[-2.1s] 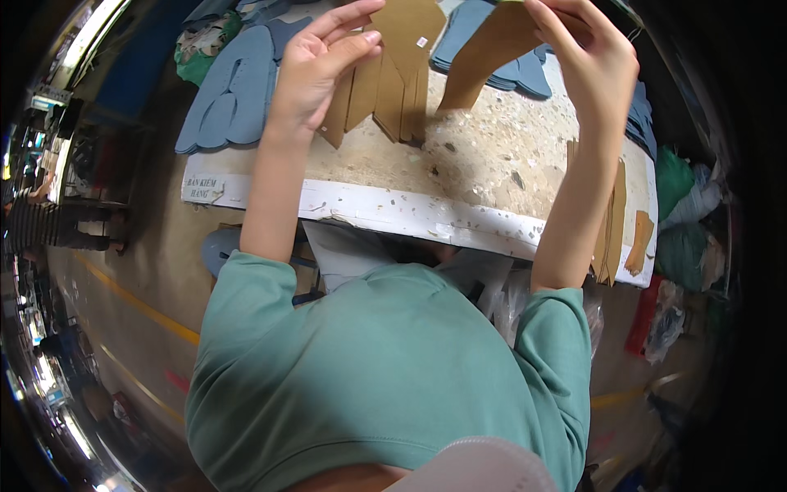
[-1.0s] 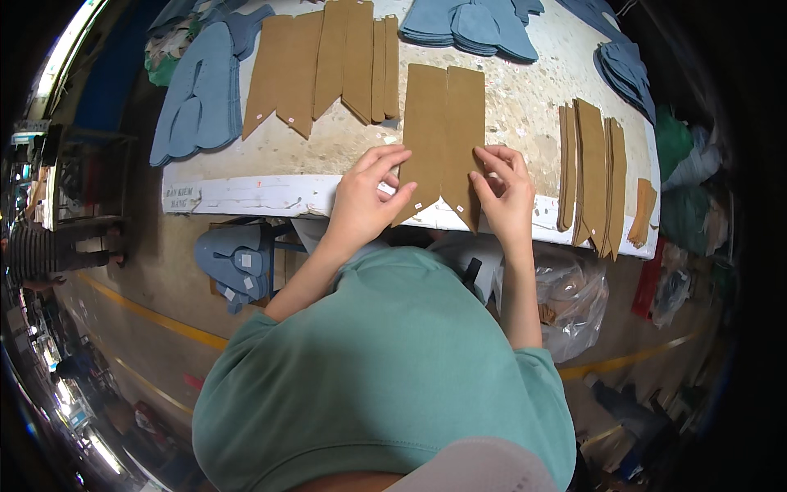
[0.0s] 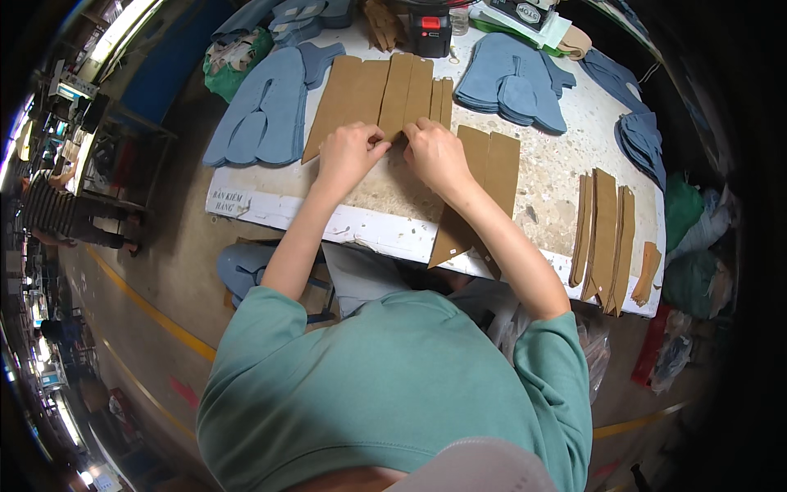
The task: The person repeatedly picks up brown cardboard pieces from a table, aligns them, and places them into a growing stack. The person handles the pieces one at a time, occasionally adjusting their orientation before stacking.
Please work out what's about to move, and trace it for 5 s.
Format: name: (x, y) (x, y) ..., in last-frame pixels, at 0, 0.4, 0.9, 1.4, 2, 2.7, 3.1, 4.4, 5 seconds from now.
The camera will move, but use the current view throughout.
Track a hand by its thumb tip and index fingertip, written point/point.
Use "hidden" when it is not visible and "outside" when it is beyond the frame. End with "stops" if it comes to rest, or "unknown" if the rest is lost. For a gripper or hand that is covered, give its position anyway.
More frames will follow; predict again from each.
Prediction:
medium brown pointed strip: (395, 96) (371, 158) (371, 165) (393, 182) (515, 193) (522, 230) stops
medium brown pointed strip: (418, 93) (394, 154) (393, 164) (510, 200) (553, 200) (553, 216) (546, 237) stops
thin brown strip: hidden hidden hidden hidden (434, 126) (434, 126) (434, 126) (460, 173) (452, 220)
thin brown strip: hidden hidden hidden hidden (445, 127) (445, 127) (445, 127) (476, 181) (468, 222)
left hand: (384, 149)/(377, 138) (338, 219)/(337, 209) (369, 192)/(355, 184) (383, 158)/(398, 144) (505, 229)/(510, 196) (497, 230)/(503, 208) (392, 138)/(391, 133) (471, 218)/(469, 213) (452, 153)/(444, 145)
right hand: (413, 149)/(415, 139) (400, 220)/(389, 205) (391, 201)/(419, 160) (523, 194)/(511, 174) (547, 236)/(553, 212) (543, 253)/(547, 229) (509, 223)/(524, 195) (502, 212)/(508, 210) (509, 156)/(506, 150)

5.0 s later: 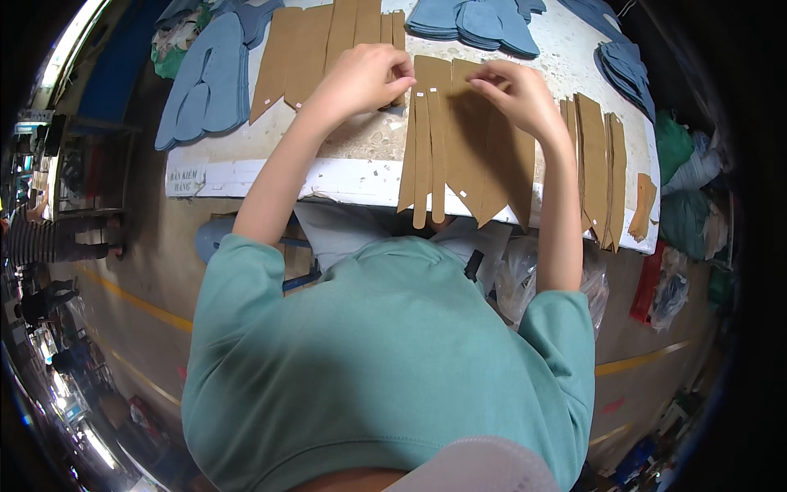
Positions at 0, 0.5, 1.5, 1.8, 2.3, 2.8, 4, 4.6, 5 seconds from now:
medium brown pointed strip: (498, 166) (498, 166) (498, 166) (498, 166) (498, 166) (498, 166) (498, 166) (498, 166) (493, 143)
medium brown pointed strip: (523, 166) (523, 166) (523, 166) (523, 166) (523, 166) (523, 166) (540, 138) (514, 158) (509, 154)
thin brown strip: (421, 157) (426, 143) (546, 53) (602, 134) (567, 155) (573, 156) stops
thin brown strip: (438, 157) (440, 145) (534, 53) (591, 131) (558, 153) (562, 160) hidden hidden hidden
left hand: (410, 86)/(401, 78) (435, 88)/(425, 75) (521, 68)/(527, 89) (578, 165)/(577, 188) (566, 229)/(561, 246) (531, 258)/(529, 267) (468, 182)/(474, 157) stops
right hand: (476, 82)/(472, 77) (443, 87)/(444, 83) (555, 52)/(550, 41) (621, 80)/(616, 72) (566, 99)/(565, 93) (571, 106)/(581, 93) (535, 154)/(536, 134) (511, 168)/(518, 139) (498, 159)/(505, 133)

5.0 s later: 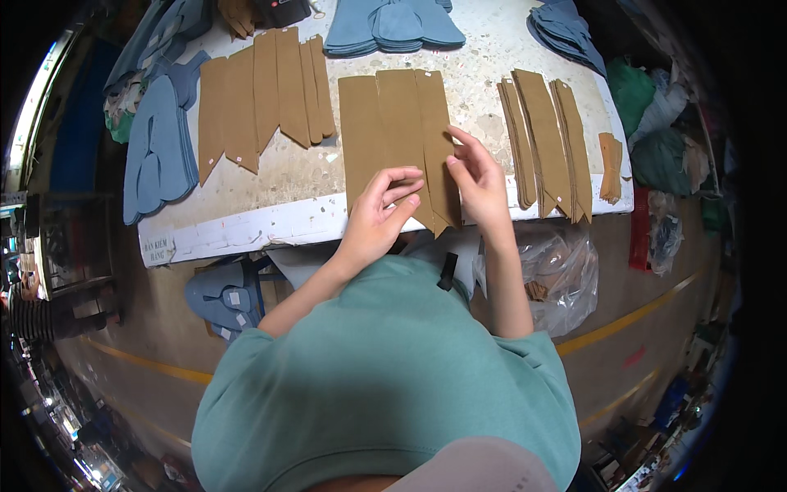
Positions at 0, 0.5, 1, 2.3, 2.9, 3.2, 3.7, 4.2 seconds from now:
wide brown piece with angled tip: (360, 139) (360, 139) (360, 139) (360, 139) (360, 139) (370, 152) (369, 171) (383, 242)
wide brown piece with angled tip: (400, 129) (400, 129) (400, 129) (400, 129) (400, 129) (410, 135) (392, 146) (377, 167)
medium brown pointed strip: (434, 148) (438, 145) (472, 110) (570, 138) (573, 146) stops
medium brown pointed strip: (445, 160) (446, 148) (490, 114) (578, 139) hidden hidden hidden hidden
left hand: (414, 199)/(415, 172) (421, 203)/(425, 181) (414, 201)/(421, 187) (348, 180)/(361, 169) (327, 182)/(324, 156) (356, 183)/(348, 154) (368, 199)/(374, 182) (371, 203)/(373, 182)
right hand: (444, 161)/(447, 132) (444, 154)/(455, 117) (495, 135)/(473, 112) (576, 181)/(590, 160) (450, 159)/(459, 117) (422, 172)/(423, 133) (417, 170)/(409, 137) (403, 196)/(398, 159)

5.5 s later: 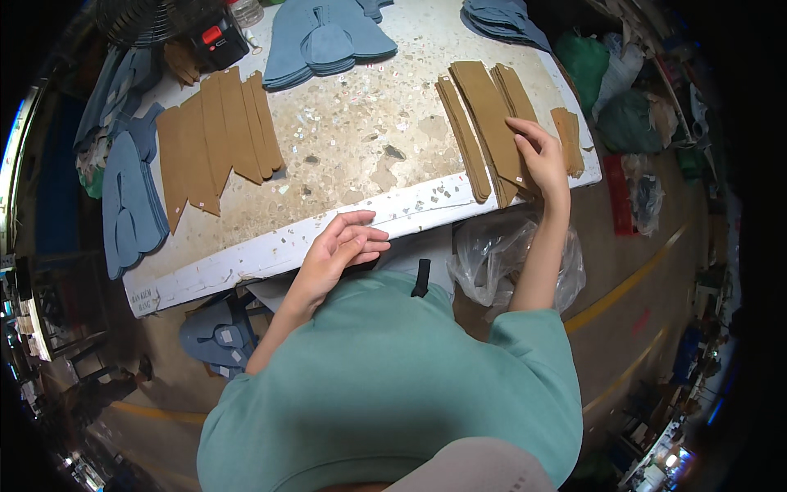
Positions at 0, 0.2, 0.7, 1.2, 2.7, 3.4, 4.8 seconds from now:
wide brown piece with angled tip: (172, 164) (172, 164) (172, 164) (175, 157) (279, 110) (311, 188) (317, 197)
wide brown piece with angled tip: (199, 154) (199, 154) (199, 154) (199, 154) (299, 97) (362, 178) (384, 193)
left hand: (363, 234)/(372, 216) (365, 233)/(376, 219) (211, 200)/(215, 186) (178, 192)/(167, 193) (286, 157)/(276, 115) (288, 173)/(281, 148) (323, 169)/(301, 112)
right hand: (518, 138)/(512, 123) (507, 153)/(519, 130) (502, 154)/(517, 126) (248, 163)/(244, 157) (342, 91)/(326, 84) (343, 118)/(350, 101) (319, 135)/(319, 129)

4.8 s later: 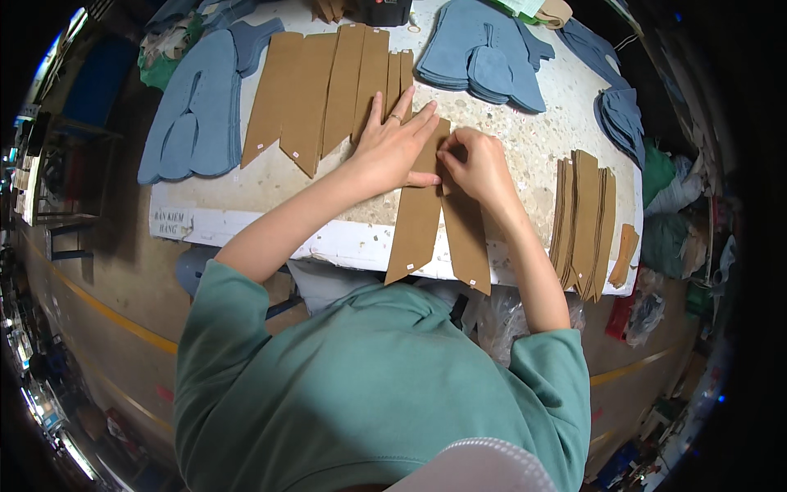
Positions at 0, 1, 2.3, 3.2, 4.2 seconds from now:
right hand: (442, 148)/(444, 142) (443, 161)/(447, 159) (440, 147)/(444, 145) (430, 160)/(431, 156) (446, 153)/(447, 151)

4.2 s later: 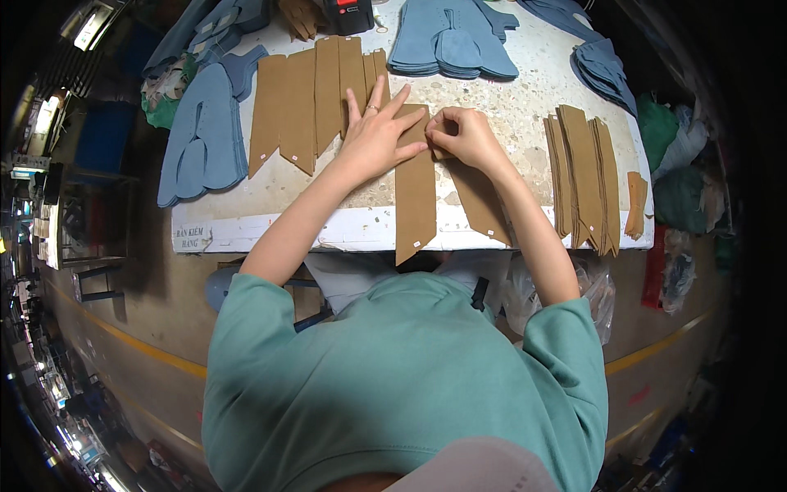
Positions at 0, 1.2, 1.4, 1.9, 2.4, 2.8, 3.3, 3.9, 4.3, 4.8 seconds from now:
wide brown piece with angled tip: (477, 194) (477, 194) (465, 166) (456, 175) (453, 177) (443, 165) stops
left hand: (423, 153)/(422, 112) (417, 153)/(413, 105) (415, 146)/(416, 104) (413, 151)/(410, 110) (412, 159)/(411, 112) (410, 163)/(412, 111) (409, 164)/(411, 111) (411, 162)/(410, 110) (314, 76)/(305, 70) (329, 141)/(318, 129)
right hand: (434, 135)/(435, 134) (420, 113)/(423, 111) (443, 95)/(451, 85) (471, 188)/(483, 153) (452, 180)/(450, 154) (428, 170)/(422, 141) (423, 158)/(421, 129) (429, 164)/(423, 135) (445, 154)/(444, 150) (348, 139)/(347, 122)

